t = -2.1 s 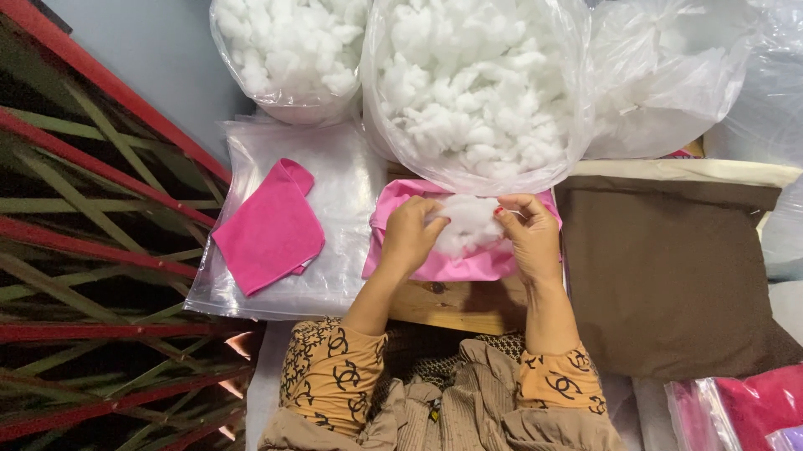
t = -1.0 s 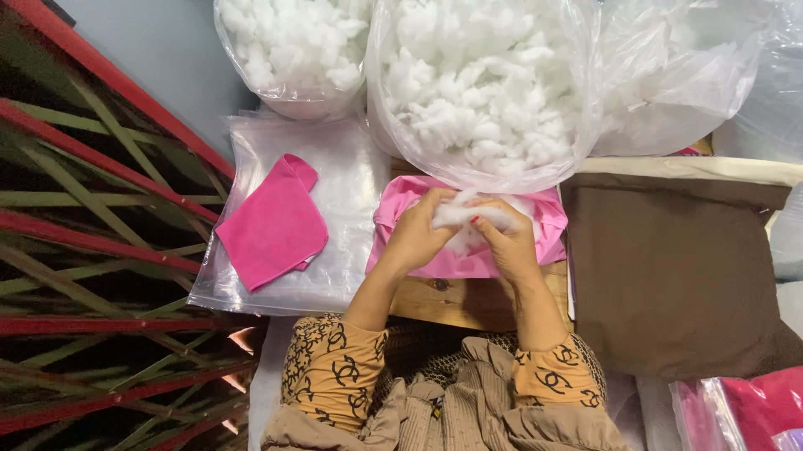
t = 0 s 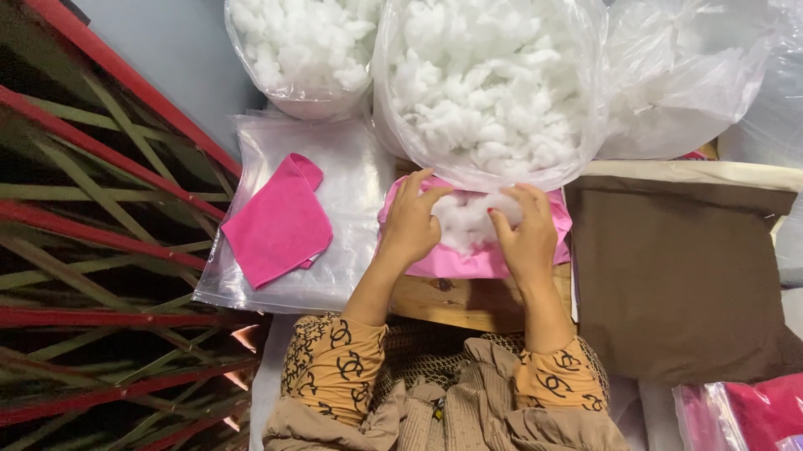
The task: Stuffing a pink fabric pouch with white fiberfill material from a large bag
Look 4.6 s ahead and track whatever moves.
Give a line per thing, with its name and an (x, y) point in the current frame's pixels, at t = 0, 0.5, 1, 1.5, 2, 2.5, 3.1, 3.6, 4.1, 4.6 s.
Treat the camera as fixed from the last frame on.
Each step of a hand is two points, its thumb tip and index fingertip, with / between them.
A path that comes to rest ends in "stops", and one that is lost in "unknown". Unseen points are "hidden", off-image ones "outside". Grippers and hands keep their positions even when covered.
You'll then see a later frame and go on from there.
white fiberfill clump: (472, 215) (462, 227) (468, 223) (462, 241) (455, 230) (467, 223) (452, 222) (466, 219) stops
white fiberfill clump: hidden hidden hidden hidden hidden hidden hidden hidden (481, 119) (488, 89)
left hand: (427, 218)/(449, 194) (442, 258)/(444, 244) (443, 206)/(435, 202) (443, 249)/(448, 226) (426, 227)/(420, 198) (444, 233)/(458, 204) (429, 217)/(429, 206) (449, 245)/(455, 210) (438, 132)/(460, 90) (439, 80)/(448, 69)
right hand: (492, 214)/(503, 193) (471, 260)/(466, 230) (491, 214)/(498, 214) (466, 235)/(475, 220) (470, 238)/(466, 212) (484, 214)/(477, 210) (463, 231)/(463, 219) (471, 239)/(463, 217) (482, 148)/(504, 88) (533, 83)/(533, 69)

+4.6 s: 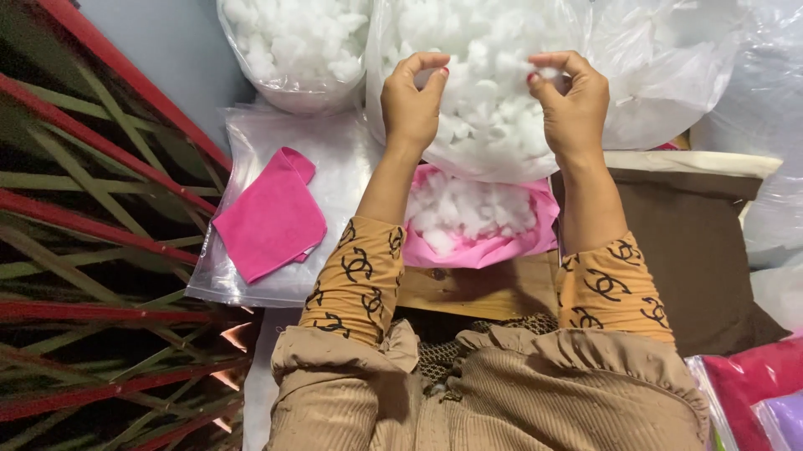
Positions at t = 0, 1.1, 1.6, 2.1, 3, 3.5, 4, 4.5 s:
white fiberfill clump: (487, 81) (466, 177) (497, 186) (462, 196) (452, 204) (457, 198) (463, 198) (479, 194)
left hand: (439, 72)/(448, 62) (435, 182)/(428, 173) (433, 203)/(438, 167) (435, 205)/(440, 178) (439, 236)/(443, 215) (418, 190)/(422, 169) (435, 216)/(444, 182) (473, 201)/(474, 172)
right hand: (529, 76)/(529, 62) (508, 193)/(505, 178) (545, 190)/(549, 163) (480, 206)/(476, 195) (465, 232)/(455, 209) (488, 210)/(481, 188) (477, 214)/(466, 188) (485, 197)/(482, 185)

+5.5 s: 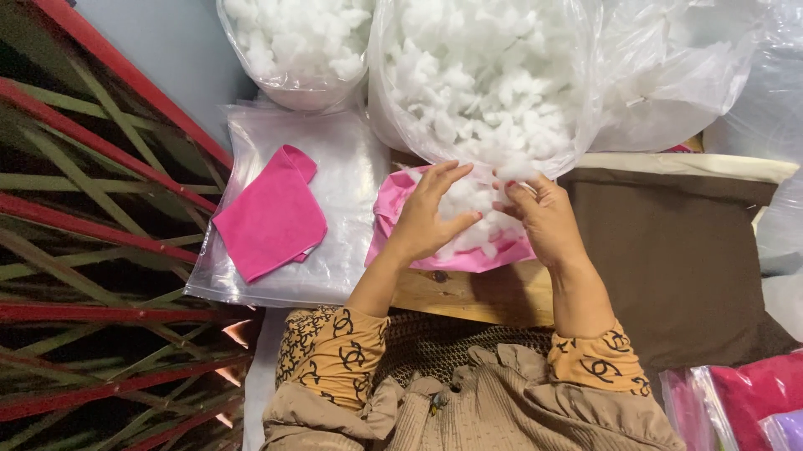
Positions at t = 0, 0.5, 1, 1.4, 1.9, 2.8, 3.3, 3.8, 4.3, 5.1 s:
white fiberfill clump: (479, 198) (475, 212) (471, 213) (482, 214) (497, 200) (456, 216) (483, 195) (473, 214) (462, 224) (457, 212)
left hand: (477, 220)/(472, 168) (456, 230)/(460, 214) (453, 220)/(445, 207) (456, 249)/(461, 214) (495, 221)/(487, 180) (431, 216)/(433, 200) (476, 214)/(473, 183) (446, 209)/(447, 181) (443, 244)/(442, 211) (455, 213)/(452, 203)
right hand: (508, 184)/(503, 168) (515, 206)/(493, 171) (501, 209)/(493, 191) (511, 226)/(509, 207) (511, 207)/(517, 194) (484, 225)/(479, 207) (501, 201)/(509, 190) (512, 225)/(509, 215) (482, 241)/(478, 215) (456, 231)/(462, 201)

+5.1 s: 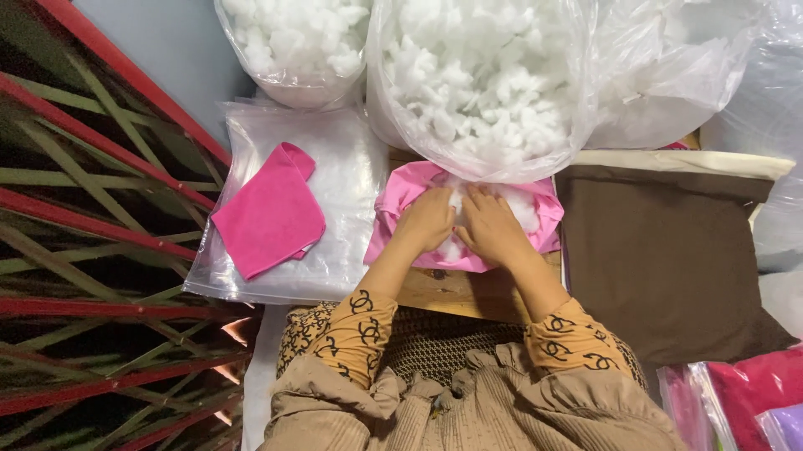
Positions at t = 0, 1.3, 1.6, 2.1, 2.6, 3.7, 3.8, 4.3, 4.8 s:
white fiberfill clump: hidden (476, 132) (472, 137) (493, 156) (478, 214) (453, 214) (455, 213) (483, 203) (498, 173)
left hand: (454, 211)/(452, 201) (445, 152)/(450, 120) (446, 122)/(450, 123) (457, 152)/(461, 140) (453, 208)/(458, 200) (434, 222)/(440, 202) (436, 221)/(442, 200) (463, 231)/(462, 196) (489, 195)/(475, 146)
right hand: (455, 229)/(462, 199) (507, 160)/(511, 126) (485, 150)/(481, 138) (525, 150)/(525, 134) (494, 230)/(488, 200) (474, 236)/(464, 225) (472, 225)/(464, 220) (512, 181)/(514, 166) (505, 185)/(509, 165)

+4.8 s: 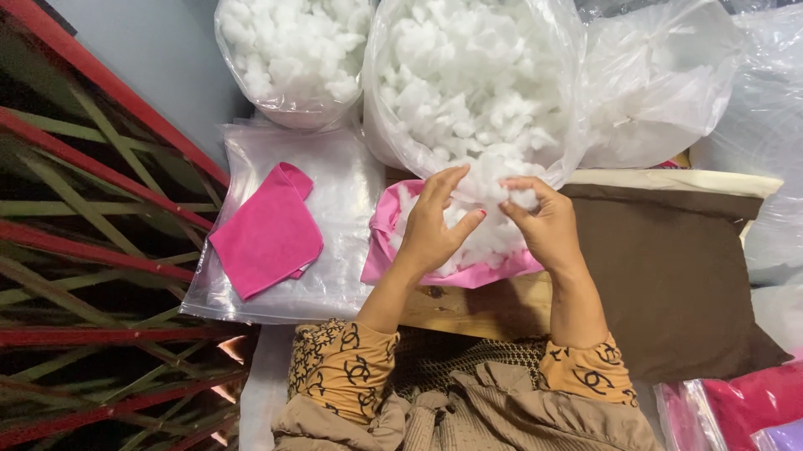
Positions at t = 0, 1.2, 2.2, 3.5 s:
white fiberfill clump: (492, 194) (457, 253) (467, 224) (495, 233)
left hand: (484, 216)/(469, 168) (431, 259)/(437, 255) (456, 240)/(449, 218) (497, 238)/(486, 218)
right hand: (499, 206)/(503, 185) (477, 264)/(476, 258) (471, 249)/(473, 230) (538, 230)/(540, 215)

